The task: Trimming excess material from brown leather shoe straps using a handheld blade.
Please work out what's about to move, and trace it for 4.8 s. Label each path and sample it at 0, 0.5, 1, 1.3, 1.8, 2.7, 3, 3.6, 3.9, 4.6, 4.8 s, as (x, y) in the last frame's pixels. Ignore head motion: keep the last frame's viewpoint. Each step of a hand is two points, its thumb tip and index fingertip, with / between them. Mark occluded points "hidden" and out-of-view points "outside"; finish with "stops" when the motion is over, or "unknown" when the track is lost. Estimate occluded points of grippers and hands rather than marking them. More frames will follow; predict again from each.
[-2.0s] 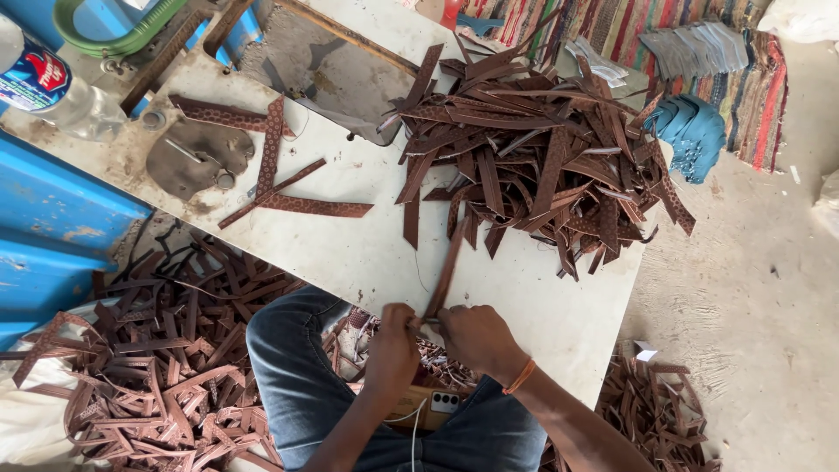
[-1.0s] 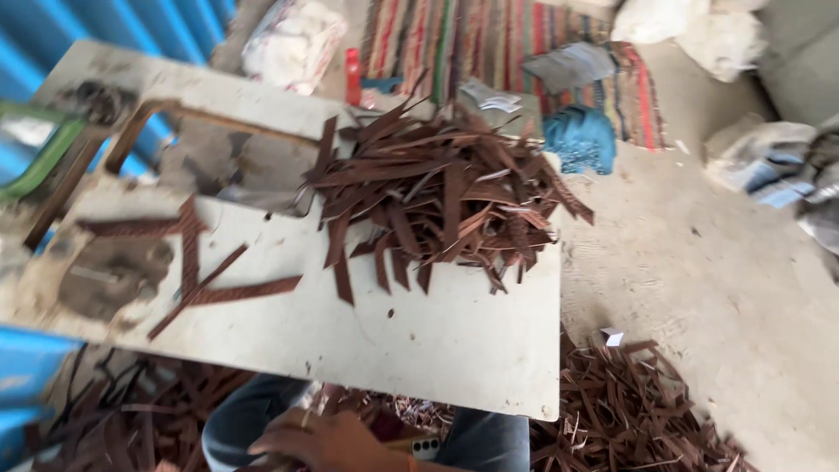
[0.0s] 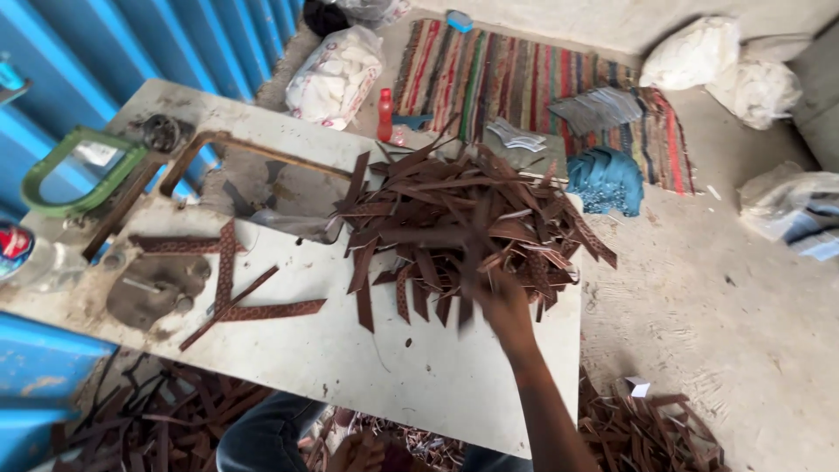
small handheld blade: hidden hidden hidden hidden hidden (439, 386) (432, 390) (439, 390) (410, 396) (397, 391) (397, 391)
brown Y-shaped leather strap: (475, 256) (380, 413) (428, 380) (475, 354) (424, 361) (381, 385) stops
brown Y-shaped leather strap: (426, 237) (349, 340) (353, 337) (351, 370) (352, 272) (338, 272) stops
left hand: (369, 437)/(370, 432) (342, 387)/(368, 379) (359, 354)/(344, 327) (350, 360)/(348, 360) (330, 278)/(325, 267) (380, 399)/(378, 385) (375, 408)/(376, 391) (393, 398)/(378, 387) (383, 393)/(378, 389) (378, 388)/(376, 392) (378, 387)/(376, 391)
right hand: (466, 291)/(468, 288) (436, 437)/(422, 417) (477, 429)/(468, 407) (523, 419)/(523, 402) (490, 430)/(476, 402) (428, 394)/(437, 381) (423, 399)/(428, 378) (427, 401)/(433, 397) (391, 405)/(393, 408) (396, 399)/(409, 396) (395, 398)/(410, 395)

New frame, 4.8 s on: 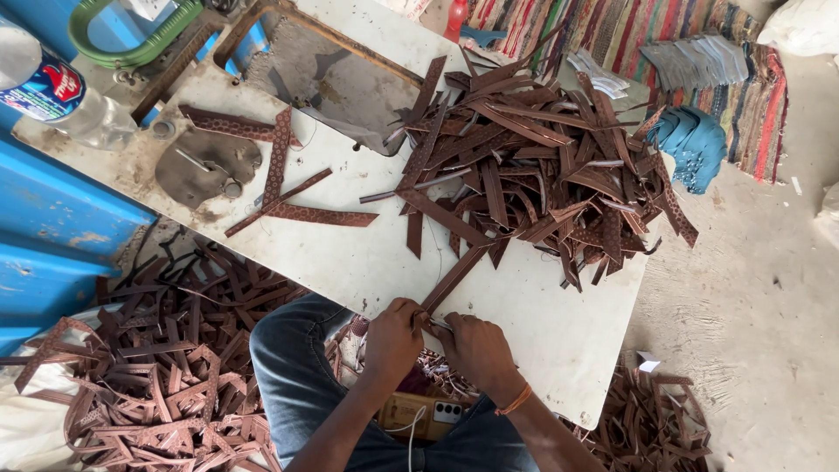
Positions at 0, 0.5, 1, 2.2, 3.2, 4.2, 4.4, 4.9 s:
left hand: (421, 316)/(419, 320) (421, 319)/(418, 319) (416, 318)/(417, 321) (409, 314)/(410, 315) (406, 314)/(409, 321) (401, 310)/(405, 315) (402, 310)/(406, 317) (383, 311)/(396, 313)
right hand: (438, 330)/(452, 330) (435, 329)/(451, 334) (441, 336)/(455, 338) (435, 332)/(449, 331) (430, 327)/(444, 327) (430, 332)/(443, 328) (428, 331)/(440, 329) (440, 351)/(454, 327)

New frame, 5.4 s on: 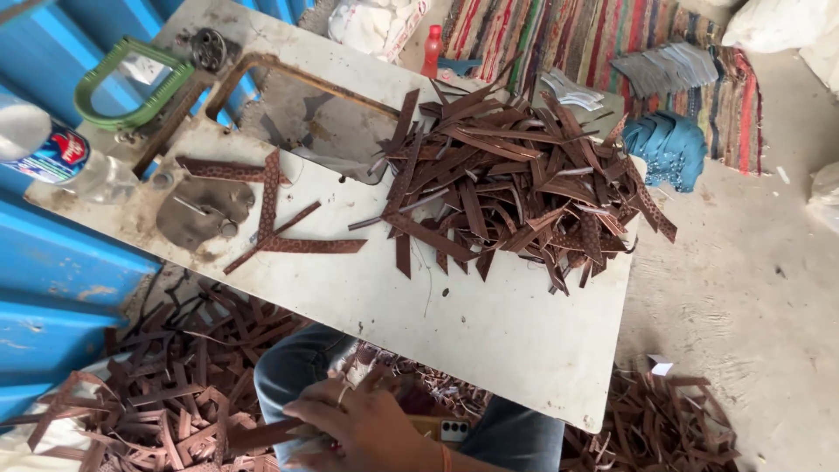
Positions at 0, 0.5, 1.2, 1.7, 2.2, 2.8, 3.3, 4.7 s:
small handheld blade: (462, 356) (487, 360) (463, 334) (446, 315) (437, 343) (447, 342) (441, 340) (435, 333)
brown Y-shaped leather strap: (392, 216) (399, 218) (417, 329) (421, 322) (425, 327) (427, 332) (427, 333) (421, 325)
left hand: (360, 378)/(367, 373) (398, 240)/(409, 215) (409, 301)/(405, 283) (423, 332)/(423, 320) (424, 351)/(424, 328) (422, 332)/(423, 334) (424, 331)/(421, 340) (415, 323)/(412, 327)
right hand: (317, 435)/(311, 402) (470, 356)/(472, 354) (529, 334)/(525, 337) (456, 319)/(447, 296) (425, 351)/(434, 349) (444, 350)/(452, 337) (444, 347)/(455, 347) (438, 343)/(443, 339)

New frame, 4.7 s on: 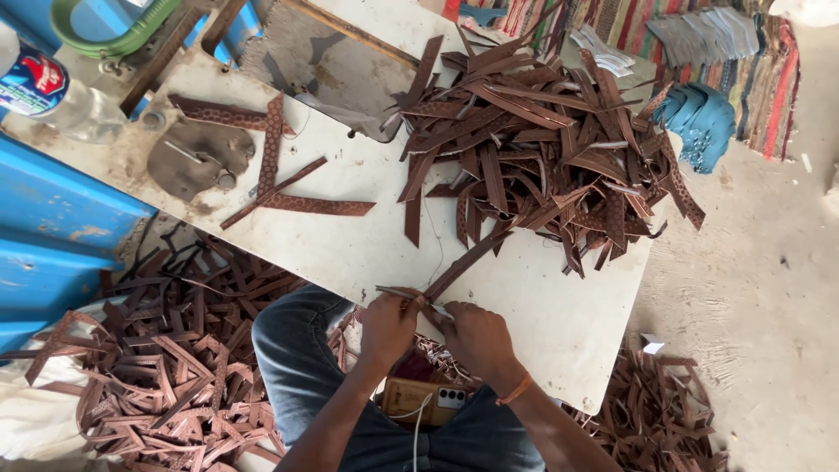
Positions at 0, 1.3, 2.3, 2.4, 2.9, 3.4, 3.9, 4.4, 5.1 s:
small handheld blade: (440, 309) (432, 308) (426, 300) (425, 300) (431, 309) (429, 302) (428, 308) (434, 311) (463, 325)
brown Y-shaped leather strap: (426, 299) (427, 300) (415, 295) (417, 295) (414, 298) (413, 297) (412, 298) (401, 299) (291, 404)
left hand: (421, 298)/(417, 301) (414, 299)/(416, 302) (405, 294)/(399, 301) (402, 293)/(402, 299) (399, 292)/(394, 295) (399, 293)/(395, 298) (391, 286)/(389, 293) (367, 292)/(374, 292) (362, 352)/(370, 348)
right hand: (444, 320)/(449, 316) (438, 317)/(447, 314) (420, 305)/(438, 294) (421, 306)/(437, 297) (427, 315)/(437, 300) (422, 307)/(436, 294) (424, 314)/(434, 299) (415, 324)/(434, 299) (325, 420)/(310, 369)

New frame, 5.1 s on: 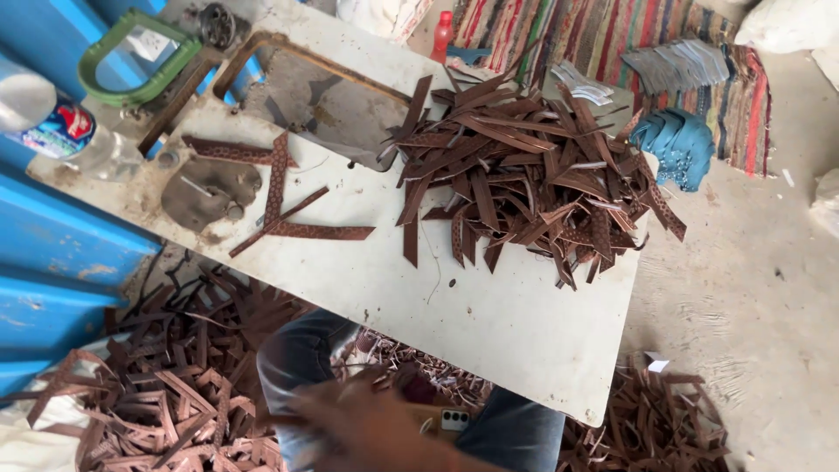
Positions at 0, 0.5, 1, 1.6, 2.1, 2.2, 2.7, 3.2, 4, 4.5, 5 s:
small handheld blade: (461, 343) (481, 352) (476, 345) (488, 336) (501, 327) (475, 308) (469, 358) (481, 347) (464, 340) (466, 341) (459, 336)
brown Y-shaped leather strap: (410, 236) (410, 236) (395, 243) (457, 284) (434, 346) (425, 328) (412, 319) (424, 331) (433, 327) stops
left hand: (364, 376)/(372, 372) (410, 281)/(397, 277) (395, 303)/(399, 300) (465, 383)/(447, 373) (399, 355)/(409, 369) (414, 357)/(417, 361) (417, 334)/(426, 314) (428, 330)/(427, 315) (437, 350)/(434, 324) (437, 324)/(435, 326) (436, 321)/(435, 324)
right hand: (328, 437)/(313, 386) (462, 350)/(460, 342) (459, 341)/(457, 337) (463, 336)/(459, 323) (486, 326)/(470, 324) (471, 312)/(454, 307) (444, 358)/(451, 341) (474, 363)/(472, 335) (443, 339)/(441, 339) (451, 343)/(464, 338) (453, 343)/(463, 334)

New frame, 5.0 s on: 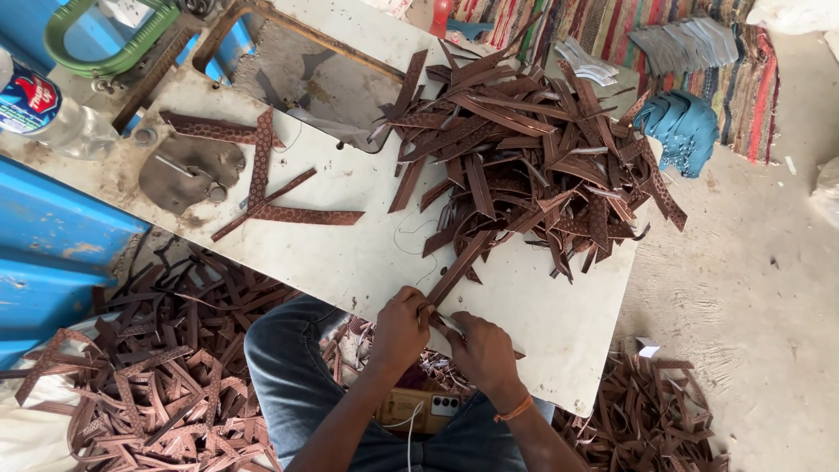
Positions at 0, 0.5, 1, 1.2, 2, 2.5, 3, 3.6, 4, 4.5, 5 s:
small handheld blade: (451, 324) (444, 316) (448, 316) (444, 314) (440, 311) (430, 311) stops
left hand: (428, 308)/(427, 310) (428, 310)/(427, 310) (425, 309)/(422, 308) (425, 307)/(421, 308) (418, 308)/(415, 313) (418, 308)/(414, 307) (417, 309)/(414, 308) (413, 308)/(411, 308) (409, 309)/(409, 308) stops
right hand: (445, 330)/(455, 321) (443, 324)/(454, 325) (449, 324)/(457, 319) (446, 322)/(456, 318) (446, 320)/(451, 314) (444, 322)/(449, 319) (440, 319)/(450, 314) (435, 316)/(442, 311) (435, 323)/(444, 316) (426, 318)/(442, 319) (421, 319)/(438, 314)

